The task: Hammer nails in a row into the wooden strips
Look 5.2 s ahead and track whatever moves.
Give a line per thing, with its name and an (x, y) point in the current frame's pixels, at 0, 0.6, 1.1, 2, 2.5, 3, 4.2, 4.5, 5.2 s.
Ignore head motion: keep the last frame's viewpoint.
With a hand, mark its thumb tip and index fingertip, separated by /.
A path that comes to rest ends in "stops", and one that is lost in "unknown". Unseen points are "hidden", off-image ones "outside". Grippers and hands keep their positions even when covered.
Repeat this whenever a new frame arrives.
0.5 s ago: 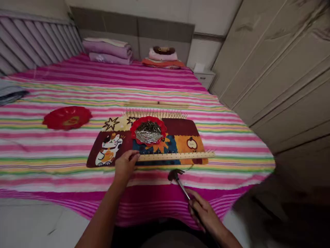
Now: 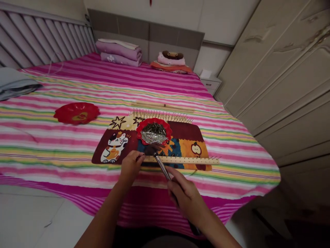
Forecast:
claw hammer: (165, 172) (183, 197) (188, 198) (188, 198) (188, 199) (159, 170) (186, 209) (186, 209) (195, 201)
wooden strip with rows of holes: (178, 160) (178, 159) (178, 159) (178, 159) (178, 159) (178, 159) (147, 155) (140, 154) (140, 154)
left hand: (143, 155)/(144, 157) (141, 155)/(143, 152) (152, 141)/(154, 142) (140, 153)/(137, 153) (140, 155)/(139, 156) (139, 156)/(139, 158) unknown
right hand: (170, 181)/(163, 168) (188, 205)/(182, 192) (193, 203)/(187, 194) (193, 203)/(187, 194) (192, 204)/(186, 195) (162, 178)/(155, 165) (192, 221)/(184, 207) (191, 222)/(184, 208) (202, 207)/(193, 198)

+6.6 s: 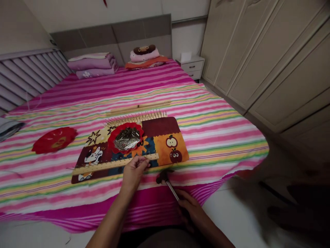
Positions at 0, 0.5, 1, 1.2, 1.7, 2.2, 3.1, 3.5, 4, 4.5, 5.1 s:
claw hammer: (174, 194) (176, 195) (181, 181) (173, 172) (178, 185) (174, 193) (173, 193) (174, 193) (174, 195) (174, 194) (173, 197)
metal nail: (148, 160) (155, 155) (155, 156) (155, 156) (155, 155) hidden hidden hidden hidden hidden hidden
metal nail: hidden hidden hidden hidden hidden hidden (129, 141) (129, 147) (148, 157) stops
left hand: (150, 160)/(147, 161) (154, 156)/(153, 156) (155, 158)/(155, 157) (155, 158)/(156, 158) (151, 159)/(153, 158) (133, 146)/(134, 146) (131, 141)/(128, 142) (131, 145)/(128, 145) (149, 157)/(149, 158) (149, 157)/(150, 158) (150, 157)/(151, 158)
right hand: (179, 200)/(172, 189) (180, 202)/(173, 192) (185, 192)/(179, 179) (177, 182)/(171, 167) (183, 196)/(178, 182) (178, 202)/(171, 190) (179, 202)/(172, 191) (178, 202)/(172, 191) (178, 203)/(172, 190) (179, 202)/(172, 189) (176, 208)/(171, 194)

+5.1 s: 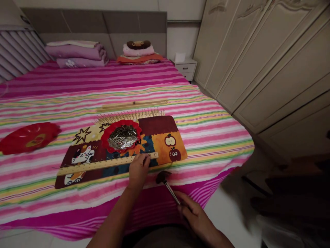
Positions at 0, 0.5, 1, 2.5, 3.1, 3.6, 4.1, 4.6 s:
claw hammer: (174, 195) (165, 171) (171, 194) stops
metal nail: hidden hidden hidden (136, 163) (140, 162) (139, 161) (144, 155) (145, 155)
left hand: (149, 156)/(150, 157) (149, 157)/(151, 158) (127, 147)/(129, 146) (137, 163)/(136, 161) (140, 165)/(139, 162) (138, 164)/(138, 162) (144, 157)/(143, 155) (145, 156)/(146, 156)
right hand: (178, 206)/(171, 192) (170, 179)/(163, 166) (176, 203)/(170, 192) stops

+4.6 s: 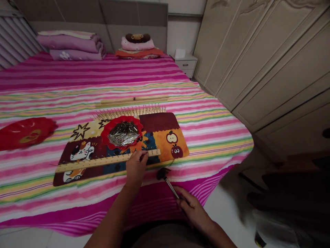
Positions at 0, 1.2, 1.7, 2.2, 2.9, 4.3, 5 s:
metal nail: hidden hidden hidden (124, 138) (142, 152) hidden hidden
left hand: (147, 153)/(148, 153) (127, 142)/(129, 141) (125, 139)/(125, 142) (126, 140)/(125, 139) (142, 154)/(142, 154) (123, 143)/(125, 141) (125, 138)/(127, 138)

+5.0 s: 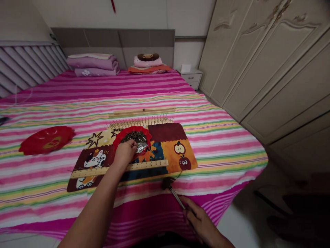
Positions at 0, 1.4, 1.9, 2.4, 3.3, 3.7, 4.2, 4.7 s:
metal nail: hidden (138, 148) (145, 163) (146, 164) (146, 164) hidden hidden hidden
metal nail: hidden hidden hidden hidden hidden hidden (133, 148) (126, 155)
left hand: (135, 147)/(137, 147) (140, 148)/(138, 147) (146, 163)/(144, 163) (146, 165)/(146, 165) (143, 167)/(145, 165) (136, 150)/(137, 151) (134, 148)/(133, 151) (127, 156)/(126, 155)

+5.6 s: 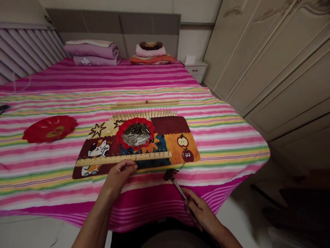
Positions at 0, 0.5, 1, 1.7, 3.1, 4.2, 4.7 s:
metal nail: (136, 163) (140, 158) (143, 156) (145, 156) hidden hidden hidden
metal nail: hidden hidden hidden hidden hidden (131, 151) (135, 163)
left hand: (137, 166)/(135, 166) (141, 159)/(138, 158) (143, 157)/(142, 156) (144, 157)/(146, 157) (132, 144)/(133, 145) (130, 154)/(129, 149) (135, 164)/(134, 160)

